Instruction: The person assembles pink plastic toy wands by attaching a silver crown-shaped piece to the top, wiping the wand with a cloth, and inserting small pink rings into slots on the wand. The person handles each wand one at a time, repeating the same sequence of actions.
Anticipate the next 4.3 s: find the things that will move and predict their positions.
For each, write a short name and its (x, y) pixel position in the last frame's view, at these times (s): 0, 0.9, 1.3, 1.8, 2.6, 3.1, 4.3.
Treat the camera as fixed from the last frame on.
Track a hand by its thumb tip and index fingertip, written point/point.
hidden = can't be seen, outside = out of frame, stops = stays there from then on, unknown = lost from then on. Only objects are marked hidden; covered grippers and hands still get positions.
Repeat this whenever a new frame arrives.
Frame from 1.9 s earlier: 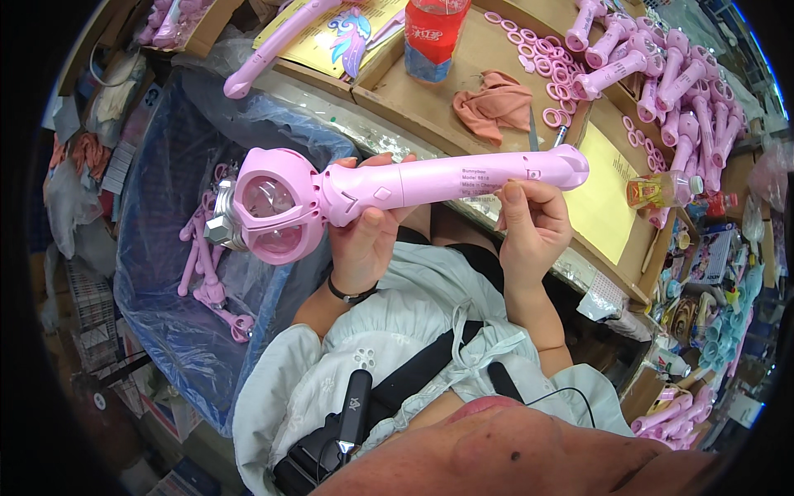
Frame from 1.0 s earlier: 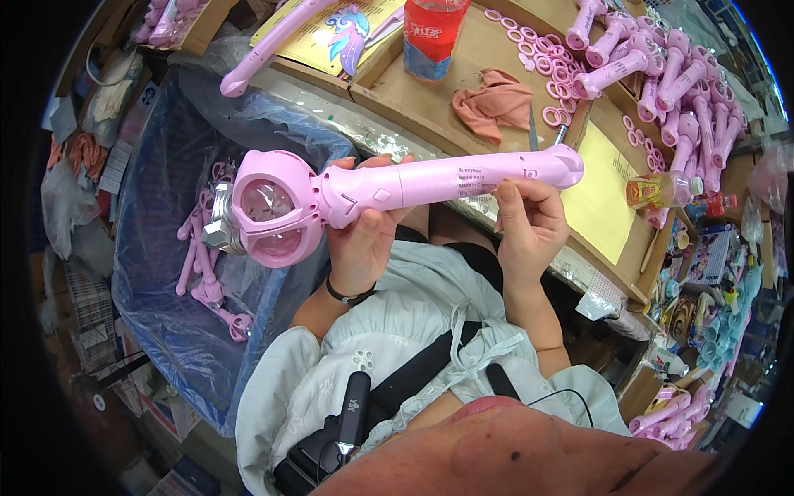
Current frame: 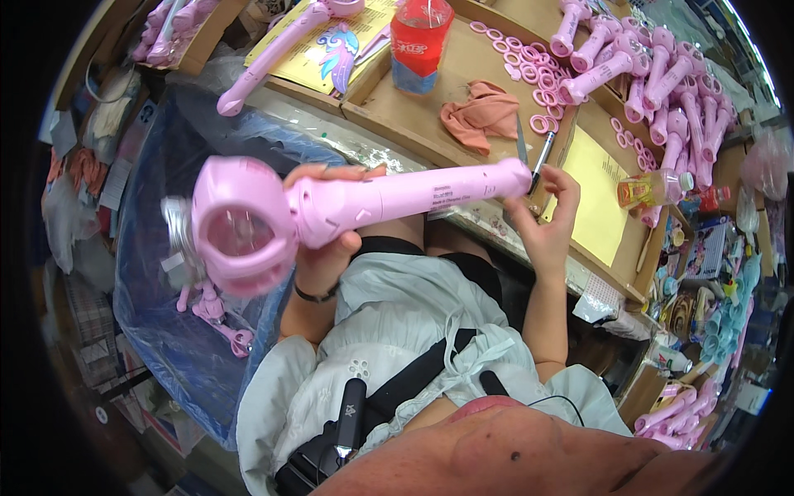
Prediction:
pink toy wand with silver crown: (360, 205) (405, 96) (419, 89) (441, 96) (604, 34) hidden (581, 19)
clear label sticker with black text: (449, 195) (429, 191) (438, 174) (456, 182) hidden hidden hidden
left hand: (357, 249)/(323, 160) (390, 107)/(467, 97) (406, 142)/(450, 144) (466, 204)/(462, 153) (413, 242)/(416, 224) (299, 303)/(313, 301) (235, 338)/(226, 329)
right hand: (506, 197)/(540, 167) (410, 263)/(408, 226) (426, 233)/(438, 206) (435, 240)/(442, 206) (584, 34)/(594, 44) (337, 202)/(322, 194) (265, 317)/(279, 304)

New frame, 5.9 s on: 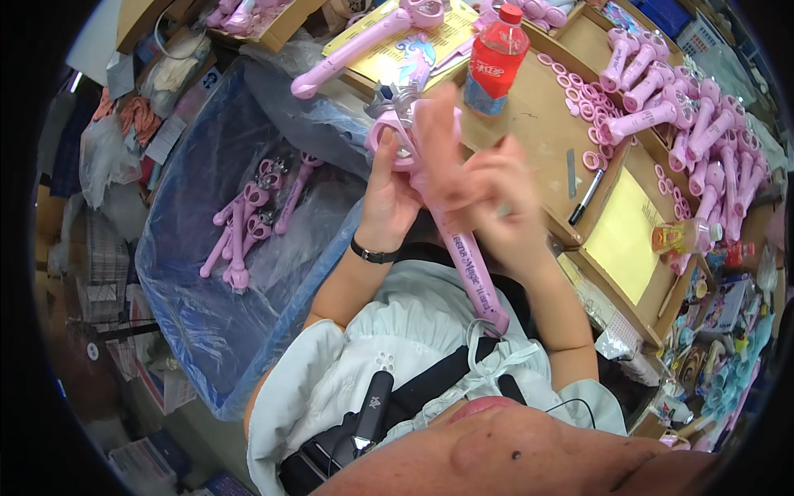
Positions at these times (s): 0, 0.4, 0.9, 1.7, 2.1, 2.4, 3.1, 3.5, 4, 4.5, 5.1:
pink toy wand with silver crown: (443, 211) (442, 214) (416, 188) (494, 192) (508, 200) (511, 195) (508, 196) (507, 195) (507, 195) (507, 198) (508, 202)
salmon-orange cloth: (449, 155) (424, 237) (453, 282) (520, 123) stops
small yellow strip: (569, 268) (569, 268) (569, 268) hidden hidden hidden hidden hidden hidden hidden (565, 227)
left hand: (368, 131)/(411, 115) (376, 167)/(401, 137) (331, 150)/(398, 112) (464, 178)/(497, 198) (485, 178)/(516, 207) (489, 180)/(512, 212) (495, 182)/(513, 209) (491, 178)/(513, 212) (491, 176)/(513, 222) (491, 179)/(513, 219) (469, 231)/(495, 256)
right hand: (470, 204)/(467, 185) (439, 235)/(414, 227) (471, 297)/(451, 275) (574, 231)/(582, 220) (549, 285)/(558, 276) (555, 219)/(562, 217) (529, 199)/(540, 200) (529, 199)/(541, 199) (529, 199)/(542, 202) (540, 196)/(550, 197) (575, 227)/(573, 221)

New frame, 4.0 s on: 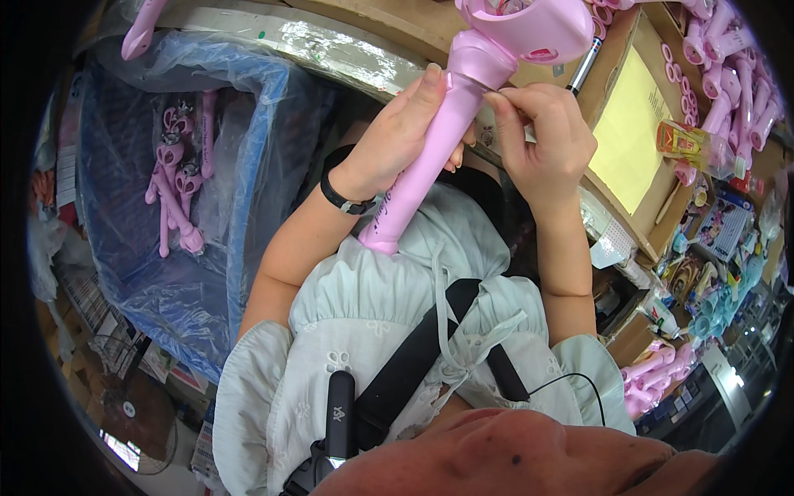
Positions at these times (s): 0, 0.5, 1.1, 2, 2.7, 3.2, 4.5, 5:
pink toy wand with silver crown: (454, 112) (454, 112) (465, 101) (467, 98) (468, 84) (476, 103) (427, 170) (397, 138)
small yellow strip: hidden hidden (562, 142) (508, 156) hidden hidden (583, 201) (583, 201)
left hand: (424, 61)/(472, 123) (424, 63)/(472, 117) (404, 145)/(450, 169) (395, 125)/(452, 162) (398, 134)/(441, 155) (401, 168)/(424, 155) (428, 85)/(493, 72) (348, 37)/(451, 77)
right hand: (496, 90)/(518, 97) (514, 86)/(533, 90) (574, 136)/(567, 123) (511, 166)/(509, 153) (543, 160)/(550, 160) (581, 164)/(636, 105) (501, 205)/(522, 48) (597, 147)/(569, 122)

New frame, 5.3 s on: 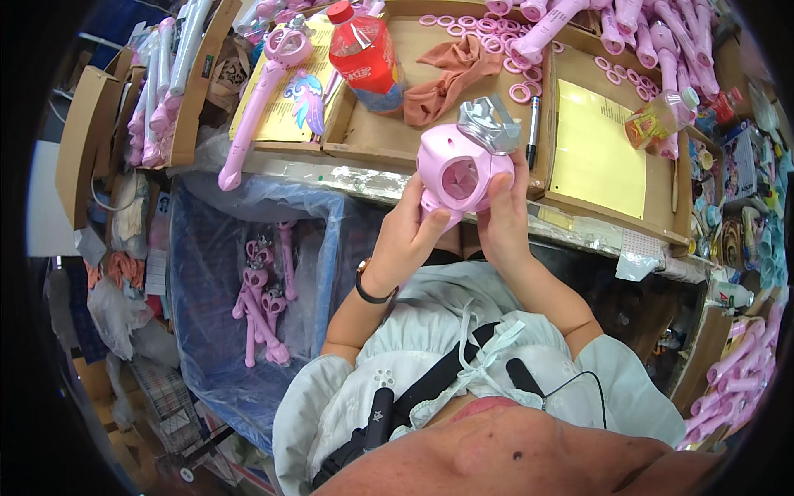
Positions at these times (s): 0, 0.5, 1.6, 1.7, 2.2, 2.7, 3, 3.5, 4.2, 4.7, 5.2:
pink toy wand with silver crown: (457, 192) (445, 224) (390, 211) (401, 214) (377, 221) (426, 247) (431, 244) (420, 230) (325, 241) (320, 246) (321, 247)
salmon-orange cloth: (452, 77) (452, 77) (397, 140) (405, 142) (472, 116) (479, 122) stops
clear bottle with yellow label and white cap: (659, 119) (659, 119) (659, 119) (659, 119) (659, 119) (659, 119) (659, 119) (659, 119) (657, 116) (584, 68) (584, 70)
left hand: (443, 210)/(430, 169) (439, 212)/(458, 209) (395, 187)/(396, 176) (411, 192)/(404, 174) (369, 202)/(389, 193) (413, 229)/(451, 230) (427, 229)/(453, 223) (403, 221)/(434, 216) (265, 260)/(306, 188) (262, 267)/(299, 194) (258, 279)/(275, 203)
right hand: (508, 175)/(498, 143) (515, 158)/(474, 148) (406, 136)/(394, 122) (390, 160)/(377, 143) (486, 89)/(493, 54) (474, 139)/(426, 148) (471, 154)/(438, 160) (504, 122)/(475, 111) (646, 105)/(685, 102) (574, 77)/(608, 48) (602, 117)/(608, 97)

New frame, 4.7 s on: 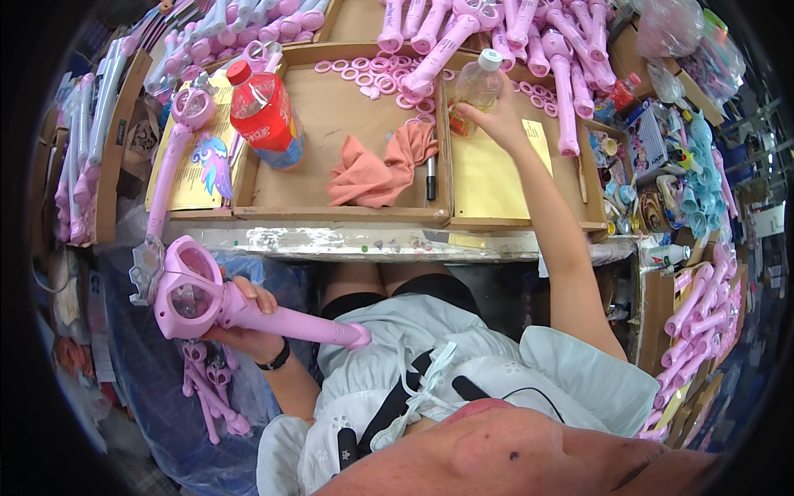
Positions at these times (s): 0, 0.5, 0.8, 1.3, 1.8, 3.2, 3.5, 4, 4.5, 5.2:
pink toy wand with silver crown: (248, 312) (250, 313) (270, 268) (287, 266) (279, 259) (296, 285) (296, 284) (296, 284) (297, 284) (285, 308)
clear label sticker with black text: hidden hidden hidden hidden hidden (372, 235) (372, 235) (372, 235) (372, 234) (355, 253)
left hand: (200, 342)/(219, 263) (199, 354)/(199, 275) (208, 333)/(197, 278) (222, 331)/(209, 273) (224, 329)/(212, 268) (272, 354)/(236, 282) (273, 354)/(236, 281) (272, 352)/(237, 281) (274, 353)/(238, 282) (262, 363)/(233, 303)
right hand: (465, 102)/(499, 67) (499, 133)/(503, 113) (499, 128)/(501, 113) (502, 126)/(502, 117) (555, 101)/(547, 102) (400, 230)/(402, 215) (400, 230)/(403, 215) (400, 230)/(402, 215) (398, 230)/(403, 216) (407, 201)/(430, 154)

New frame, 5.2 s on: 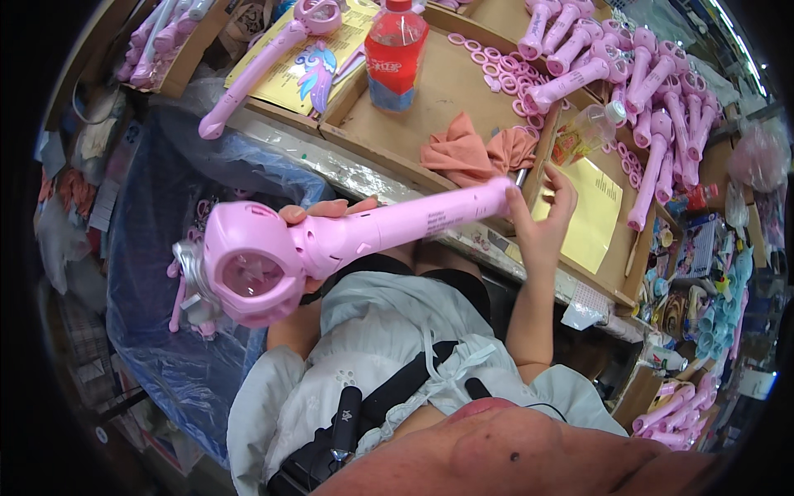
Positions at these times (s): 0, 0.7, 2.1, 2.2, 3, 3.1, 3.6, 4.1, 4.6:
pink toy wand with silver crown: (347, 239) (407, 79) (396, 145) (397, 145) (357, 154) (356, 175) (381, 164) (370, 170) (382, 166)
clear label sticker with black text: (444, 219) (424, 175) (417, 232) (417, 233) (394, 238) (390, 257) (400, 250) stops
left hand: (292, 283)/(294, 209) (388, 129)/(378, 93) (410, 171)/(410, 145) (411, 172)/(412, 145) (352, 176)/(381, 141) (295, 172)/(367, 122) (402, 187)/(400, 153) (294, 148)/(380, 116) (389, 186)/(408, 149)
right hand: (498, 197)/(537, 166) (401, 224)/(423, 192) (401, 271)/(415, 244) (401, 271)/(415, 245) (381, 269)/(396, 214) (383, 299)/(387, 264) (389, 296)/(397, 269) stops

